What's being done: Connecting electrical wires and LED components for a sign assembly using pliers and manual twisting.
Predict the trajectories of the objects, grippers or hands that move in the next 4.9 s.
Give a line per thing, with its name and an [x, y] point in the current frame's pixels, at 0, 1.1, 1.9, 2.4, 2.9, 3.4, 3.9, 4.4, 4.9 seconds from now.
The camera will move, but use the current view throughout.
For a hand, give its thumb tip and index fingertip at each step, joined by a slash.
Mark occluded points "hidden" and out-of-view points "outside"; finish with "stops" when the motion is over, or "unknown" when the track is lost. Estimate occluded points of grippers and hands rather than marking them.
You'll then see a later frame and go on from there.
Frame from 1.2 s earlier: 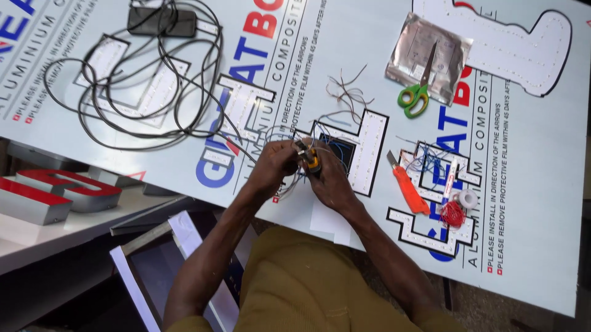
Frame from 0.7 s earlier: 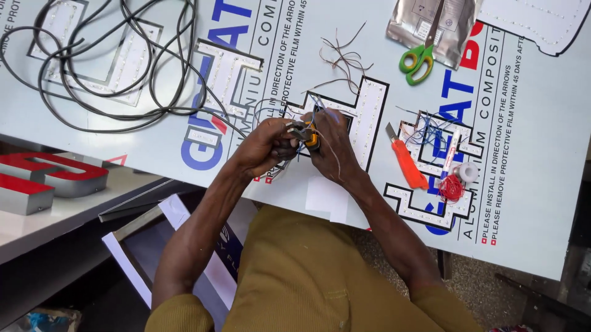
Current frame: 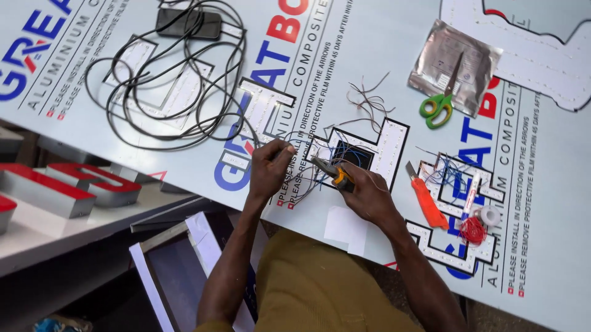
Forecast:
orange and black pliers: [336, 174] [351, 172] [375, 144] [371, 156] [356, 150] [315, 157] [308, 164] [291, 162] [360, 205]
long black power cable: [171, 90] [174, 90] [173, 104] [169, 109] [169, 111] [168, 116] [165, 111] [166, 104] [166, 96]
left hand: [293, 147]/[296, 153] [321, 178]/[325, 151] [294, 171]/[296, 168] [278, 142]/[285, 138] [274, 136]/[282, 145] [286, 144]/[288, 147] [256, 120]/[265, 118] [211, 84]/[205, 78] [201, 61]/[212, 65]
right hand: [344, 189]/[339, 175] [326, 184]/[331, 169] [351, 147]/[358, 134] [347, 165]/[350, 149] [343, 159]/[341, 133] [317, 173]/[312, 142] [304, 175]/[306, 158] [300, 183]/[296, 162] [351, 218]/[350, 200]

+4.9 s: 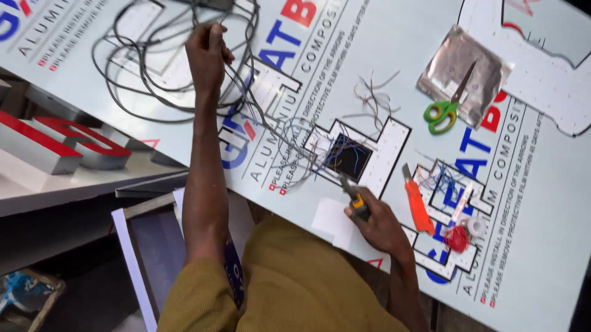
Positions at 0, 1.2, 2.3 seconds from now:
orange and black pliers: [356, 201] [325, 168] [316, 137]
long black power cable: [174, 63] [166, 73] [183, 85]
left hand: [215, 31]/[225, 37] [203, 98]/[214, 105] [293, 164]/[298, 156]
right hand: [346, 213]/[347, 195] [317, 178]/[316, 159] [298, 147]/[301, 132]

